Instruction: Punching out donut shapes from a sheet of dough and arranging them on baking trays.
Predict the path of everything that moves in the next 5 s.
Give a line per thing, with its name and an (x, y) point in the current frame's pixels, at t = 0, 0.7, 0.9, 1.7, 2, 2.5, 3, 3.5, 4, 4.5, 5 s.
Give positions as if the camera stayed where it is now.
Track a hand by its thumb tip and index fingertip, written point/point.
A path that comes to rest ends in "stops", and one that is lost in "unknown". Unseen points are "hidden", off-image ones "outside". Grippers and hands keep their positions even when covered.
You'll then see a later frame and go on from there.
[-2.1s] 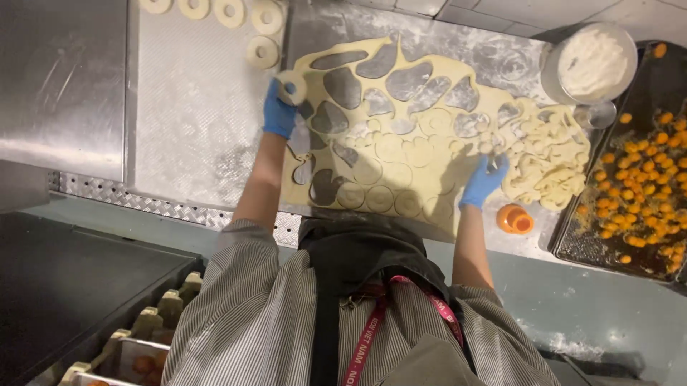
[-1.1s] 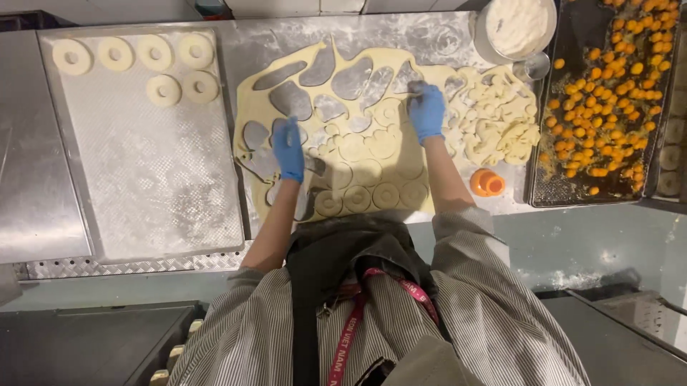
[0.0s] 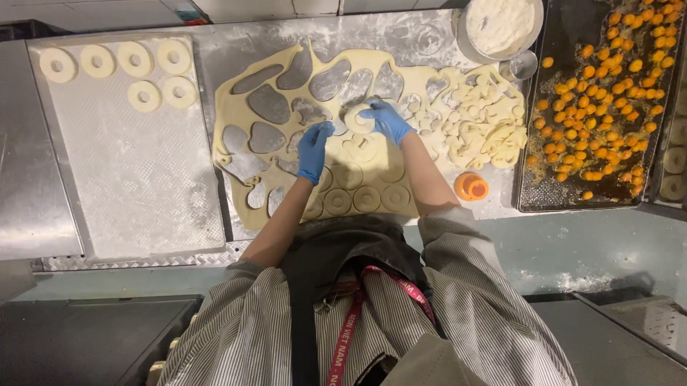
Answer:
raw dough ring: (360, 118) (353, 120) (348, 136) (145, 146) (112, 120) (91, 115) stops
raw dough ring: hidden hidden hidden hidden hidden hidden (385, 153) (386, 168) (362, 162) (294, 184) (256, 175)
left hand: (325, 130)/(329, 125) (343, 120)/(349, 118) (335, 133)/(344, 130) (132, 150)/(142, 135) (96, 113)/(106, 106) (111, 119)/(104, 112) (274, 140)/(280, 133) (368, 154)/(376, 150) (360, 163)/(356, 149) (283, 169)/(294, 161) (248, 165)/(261, 155)
right hand: (359, 113)/(359, 106) (357, 121)/(364, 112) (360, 127)/(366, 116) (417, 135)/(421, 135) (438, 143)/(439, 144) (423, 166)/(423, 162) (389, 143)/(391, 140) (378, 156)/(379, 146) (407, 144)/(425, 137) (407, 125)/(410, 119) (394, 138)/(407, 130)

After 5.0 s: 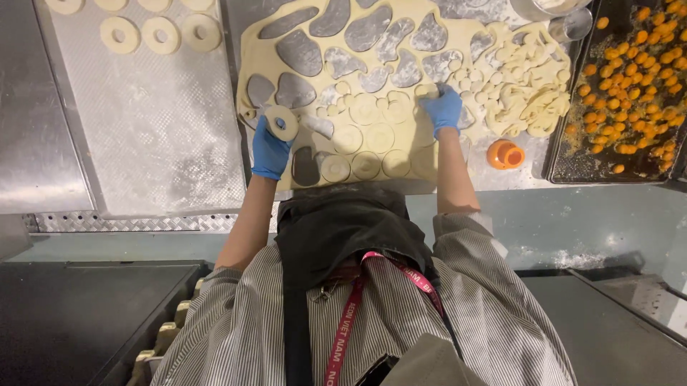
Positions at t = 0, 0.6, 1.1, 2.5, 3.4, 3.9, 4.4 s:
raw dough ring: (281, 122) (265, 109) (74, 80) (46, 49) stops
raw dough ring: (429, 102) (420, 117) (414, 122) (303, 117) (198, 83) (191, 79) (191, 79)
raw dough ring: hidden hidden hidden hidden (380, 113) (392, 112) (349, 106)
left hand: (262, 119)/(275, 108) (254, 104)/(266, 93) (83, 70)/(74, 65) (287, 110)/(302, 103) (188, 77)/(176, 71) (274, 83)/(272, 75) (343, 110)/(350, 104)
right hand: (418, 99)/(432, 90) (424, 111)/(424, 106) (423, 121)/(426, 110) (403, 98)/(416, 89) (384, 115)/(391, 105) (396, 107)/(396, 97) (355, 111)/(359, 104)

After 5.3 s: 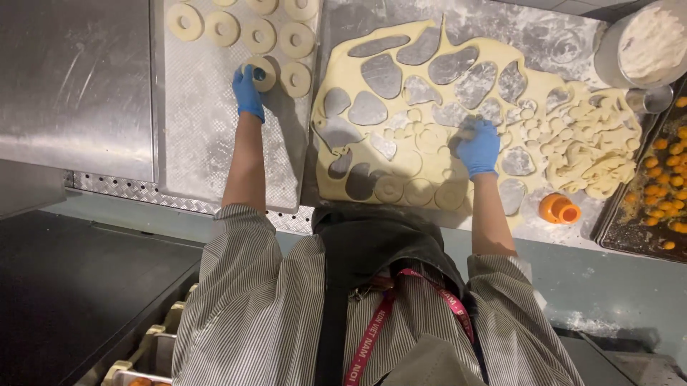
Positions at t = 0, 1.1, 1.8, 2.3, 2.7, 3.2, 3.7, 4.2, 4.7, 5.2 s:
raw dough ring: hidden (434, 134) (449, 129) (406, 117) (246, 64) (232, 64) stops
raw dough ring: hidden hidden hidden hidden hidden hidden (475, 175) (474, 182) (515, 193) (487, 165)
left hand: (248, 63)/(250, 58) (399, 132)/(404, 122) (437, 130)/(441, 125) (405, 125)/(409, 120) (230, 62)/(238, 51) (217, 50)/(200, 43) (463, 169)/(475, 161) (447, 165)/(459, 156) (452, 165)/(462, 157) (467, 160)/(471, 159)
right hand: (463, 135)/(468, 121) (427, 136)/(433, 120) (459, 135)/(470, 125) (507, 129)/(516, 123) (511, 153)/(520, 144) (510, 176)/(519, 164) (487, 172)/(489, 165) (465, 169)/(476, 169) (507, 188)/(504, 176) (494, 167)/(497, 165)

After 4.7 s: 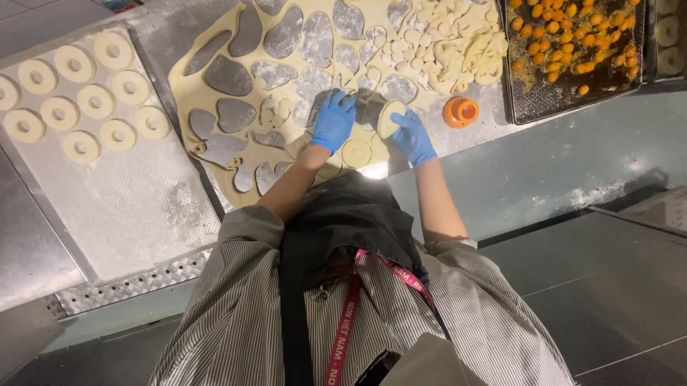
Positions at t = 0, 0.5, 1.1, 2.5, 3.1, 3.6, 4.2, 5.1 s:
raw dough ring: (391, 118) (359, 105) (172, 137) (55, 153) stops
raw dough ring: hidden hidden hidden (308, 142) (314, 140) (296, 129) (185, 152) (172, 150)
left hand: (351, 119)/(356, 105) (356, 107)/(361, 104) (162, 138)/(173, 121) (297, 132)/(290, 123) (311, 150)/(309, 138) (302, 136)/(300, 118) (180, 143)/(183, 141) (133, 129)/(130, 124)
right hand: (393, 115)/(387, 105) (371, 102)/(373, 99) (400, 86)/(422, 75) (340, 133)/(334, 122) (331, 139)/(319, 124) (295, 135)/(296, 126) (362, 96)/(369, 80) (368, 107)/(369, 99)

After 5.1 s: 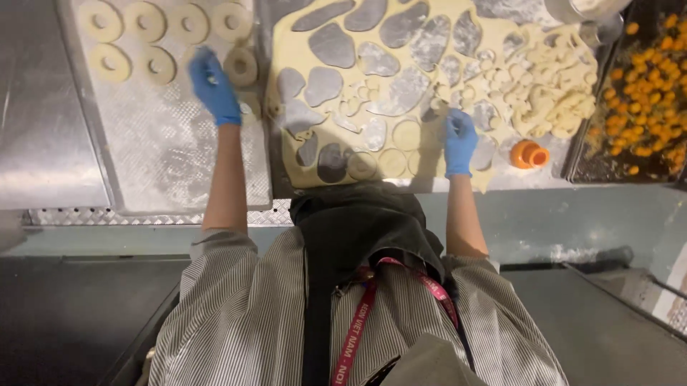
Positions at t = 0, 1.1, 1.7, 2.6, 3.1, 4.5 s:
raw dough ring: (407, 135) (415, 118) (250, 97) (223, 84) stops
raw dough ring: (362, 165) (362, 165) (362, 165) (362, 165) hidden (211, 94)
left hand: (211, 58)/(208, 51) (401, 119)/(407, 113) (233, 89)/(238, 87) (360, 130)/(364, 127) (370, 150)/(366, 138) (188, 82)/(196, 79)
right hand: (447, 119)/(451, 112) (422, 114)/(429, 110) (488, 103)/(488, 92) (407, 146)/(407, 135) (403, 146)/(404, 134) (468, 115)/(479, 105)

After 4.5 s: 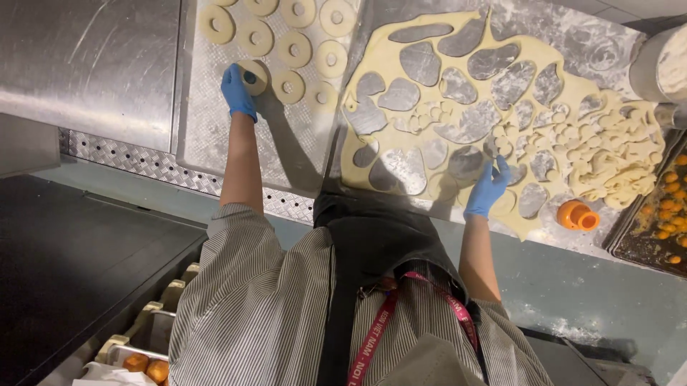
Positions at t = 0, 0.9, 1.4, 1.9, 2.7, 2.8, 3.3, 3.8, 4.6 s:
raw dough ring: (250, 77) (230, 47) stops
raw dough ring: (445, 179) (445, 179) (430, 161) (439, 153) (227, 71) (190, 58) (186, 29) stops
raw dough ring: (491, 183) (491, 183) (491, 183) (491, 183) (491, 183) (491, 183) (491, 183) (491, 183) (563, 199)
left hand: (232, 62)/(240, 61) (411, 153)/(418, 150) (396, 155)/(396, 141) (405, 151)/(410, 142) (216, 67)/(218, 62) (191, 52)/(189, 46) (194, 30)/(183, 22) (434, 158)/(440, 159) (431, 169)/(442, 163)
right hand: (488, 162)/(500, 155) (480, 161)/(480, 155) (472, 166)/(471, 159) (414, 154)/(424, 135) (465, 140)/(478, 131) (464, 147)/(474, 139) (480, 166)/(486, 160) (487, 182)/(492, 176) (447, 175)/(458, 170)

